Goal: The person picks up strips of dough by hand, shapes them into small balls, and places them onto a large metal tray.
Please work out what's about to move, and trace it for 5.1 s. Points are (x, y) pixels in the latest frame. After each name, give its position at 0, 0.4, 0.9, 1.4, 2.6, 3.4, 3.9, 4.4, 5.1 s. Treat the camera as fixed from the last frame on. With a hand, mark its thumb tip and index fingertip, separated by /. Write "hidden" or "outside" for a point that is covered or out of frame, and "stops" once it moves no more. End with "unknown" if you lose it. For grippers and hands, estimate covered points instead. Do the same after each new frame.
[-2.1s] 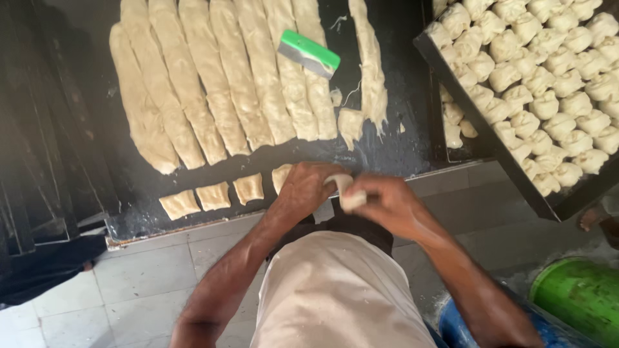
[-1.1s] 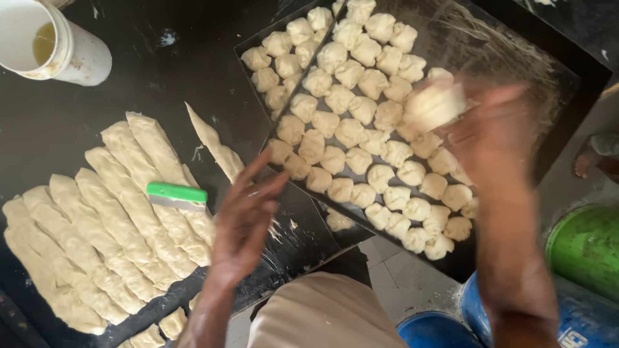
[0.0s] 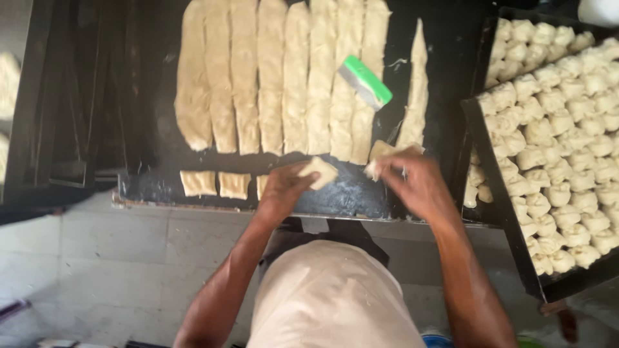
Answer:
small dough piece: (318, 173) (323, 202) (344, 211) (386, 205) hidden hidden hidden hidden hidden
small dough piece: (263, 187) (263, 187) (263, 187) (263, 187) (269, 185) (331, 212) (346, 210) (366, 190) outside
left hand: (316, 178)/(309, 162) (325, 202)/(338, 185) (338, 230)/(347, 204) (382, 214)/(383, 202) (288, 202)/(297, 186) (331, 219)/(340, 187) (341, 224)/(352, 207) (371, 200)/(371, 186) (487, 147)/(500, 140)
right hand: (374, 171)/(371, 164) (331, 211)/(333, 197) (349, 222)/(353, 206) (397, 217)/(400, 201) (610, 172)/(610, 175) (339, 214)/(341, 198) (355, 220)/(359, 198) (422, 241)/(421, 214) outside

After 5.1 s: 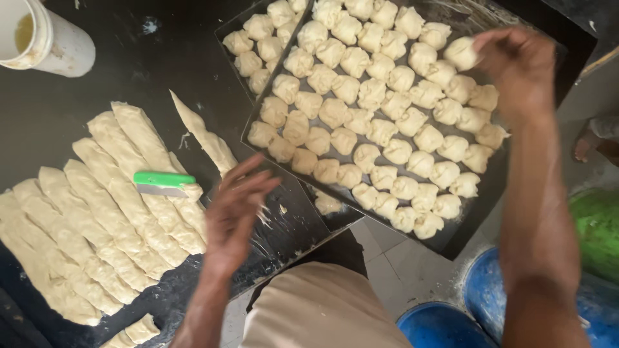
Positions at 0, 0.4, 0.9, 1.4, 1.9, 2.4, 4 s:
small dough piece: (143, 329) (143, 325) (126, 311) (195, 282) (209, 286) (230, 272) hidden
left hand: (256, 199)/(263, 185) (137, 319)/(131, 304) (92, 341)/(106, 313) (175, 307)/(175, 284) (189, 308)/(197, 282) (210, 298)/(202, 279) outside/(115, 340)

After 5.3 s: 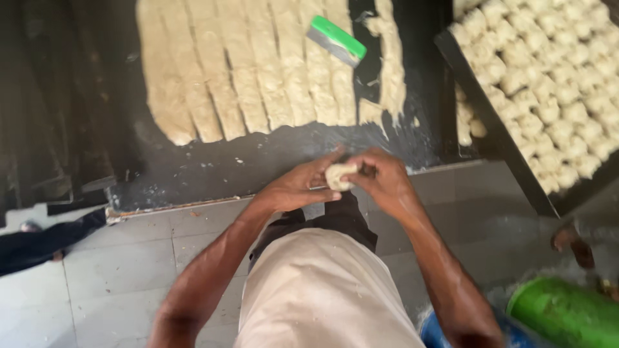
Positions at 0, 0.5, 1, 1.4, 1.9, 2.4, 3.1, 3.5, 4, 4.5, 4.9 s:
long dough strip: (292, 53) (292, 53) (292, 53) (292, 53) (292, 53) (292, 53) (290, 58) (335, 137) (327, 159) stops
small dough piece: (339, 176) (351, 163) (373, 140) (476, 127) outside hidden hidden hidden hidden hidden hidden
left hand: (336, 191)/(343, 165) (349, 184)/(357, 163) (372, 153)/(367, 142) (456, 139)/(462, 132) (474, 76)/(484, 69) (255, 151)/(262, 145) (162, 201)/(164, 183) (310, 119)/(323, 83) (288, 193)/(267, 147) (363, 178)/(353, 140) (271, 190)/(255, 167)
right hand: (342, 178)/(347, 158) (366, 173)/(367, 146) (406, 161)/(396, 127) (477, 144)/(488, 124) outside (508, 28)/(525, 5) (273, 51)/(280, 21) (349, 171)/(338, 126) (400, 174)/(393, 143) (401, 175)/(426, 128) (319, 197)/(342, 152)

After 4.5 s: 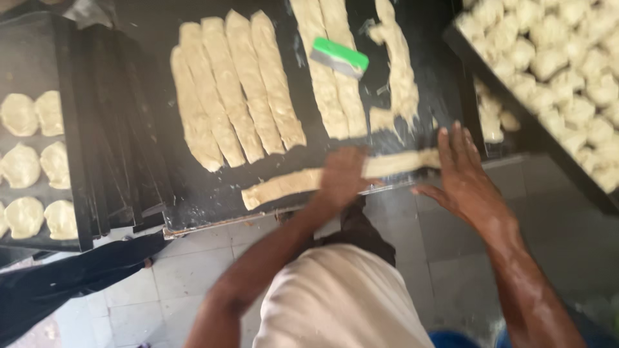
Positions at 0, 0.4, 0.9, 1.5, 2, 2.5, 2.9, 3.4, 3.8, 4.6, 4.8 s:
green-handled dough scraper: (339, 58) (339, 58) (339, 58) (323, 48) (237, 160) (281, 153) (321, 147) (396, 135) (414, 129) (357, 61) (357, 61)
long dough strip: (340, 175) (340, 174) (290, 197) (296, 176) (270, 195) (270, 195) hidden hidden hidden hidden hidden
small dough piece: hidden hidden hidden hidden hidden (217, 192) (213, 203) (256, 198) (279, 184) (316, 168) (338, 166)
dough scrap: hidden hidden hidden hidden hidden hidden hidden hidden hidden (434, 180) (387, 185)
left hand: (381, 187)/(368, 150) (292, 204)/(276, 183) (237, 216)/(231, 187) (243, 208)/(239, 185) (250, 231)/(218, 192) (218, 201)/(212, 184) (214, 216)/(216, 190) (262, 203)/(265, 183) (282, 189)/(285, 173) (323, 170)/(325, 158) (342, 168)/(346, 157)
right hand: (417, 182)/(440, 131) (334, 209)/(356, 162) (234, 245)/(256, 191) (322, 69)/(321, 28) (229, 171)/(230, 158) (240, 175)/(236, 160) (302, 156)/(308, 140) (375, 137)/(385, 119) (415, 138)/(422, 115) (432, 176)/(430, 161) (396, 189)/(392, 177)

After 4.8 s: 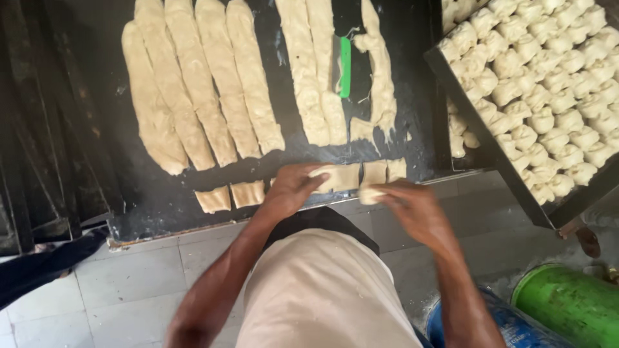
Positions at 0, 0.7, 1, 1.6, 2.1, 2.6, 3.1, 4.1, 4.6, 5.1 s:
small dough piece: (323, 175) (329, 180) (392, 152) outside hidden hidden hidden hidden hidden hidden
small dough piece: (374, 173) hidden hidden hidden (385, 167) (348, 160) (335, 174) (409, 162) outside hidden
small dough piece: (397, 170) (397, 170) (397, 170) (397, 170) (397, 170) (373, 178) hidden hidden hidden hidden
small dough piece: (346, 177) (346, 177) (346, 177) (346, 177) (346, 177) (346, 177) (346, 177) (346, 177) (346, 177) (321, 189)
left hand: (328, 178)/(330, 165) (322, 198)/(334, 180) (389, 158)/(398, 149) (496, 118)/(513, 108) (385, 183)/(394, 164) (347, 159)/(347, 149) (334, 172)/(349, 159) (409, 164)/(413, 151) (527, 127)/(545, 113) (350, 190)/(360, 174)
right hand: (379, 200)/(375, 188) (337, 196)/(345, 166) (397, 182)/(398, 161) outside (502, 168)/(510, 159) (380, 177)/(377, 160) (353, 194)/(342, 175) (418, 175)/(421, 154) outside (591, 121)/(600, 114)

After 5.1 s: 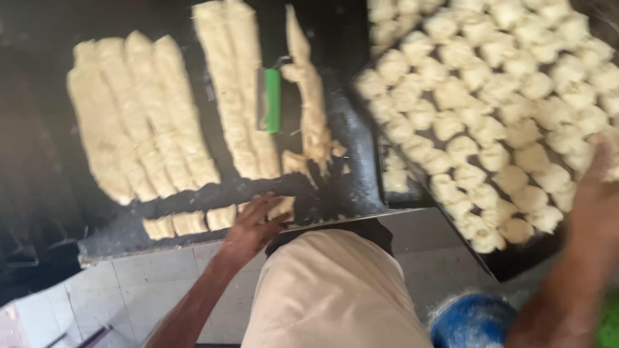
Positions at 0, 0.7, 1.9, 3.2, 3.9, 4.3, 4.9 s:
small dough piece: (282, 208) (235, 211) (271, 209) hidden hidden hidden hidden
small dough piece: (246, 210) (246, 210) hidden (259, 206) (309, 158) (278, 226) (259, 225)
left hand: (279, 225)/(286, 211) (248, 208)/(252, 190) (287, 200)/(299, 179) (255, 222)/(265, 207) (313, 167)/(312, 150) (272, 236)/(281, 200) (259, 240)/(261, 218)
right hand: (541, 162)/(555, 153) (330, 146)/(325, 134) (300, 219)/(298, 196) unknown

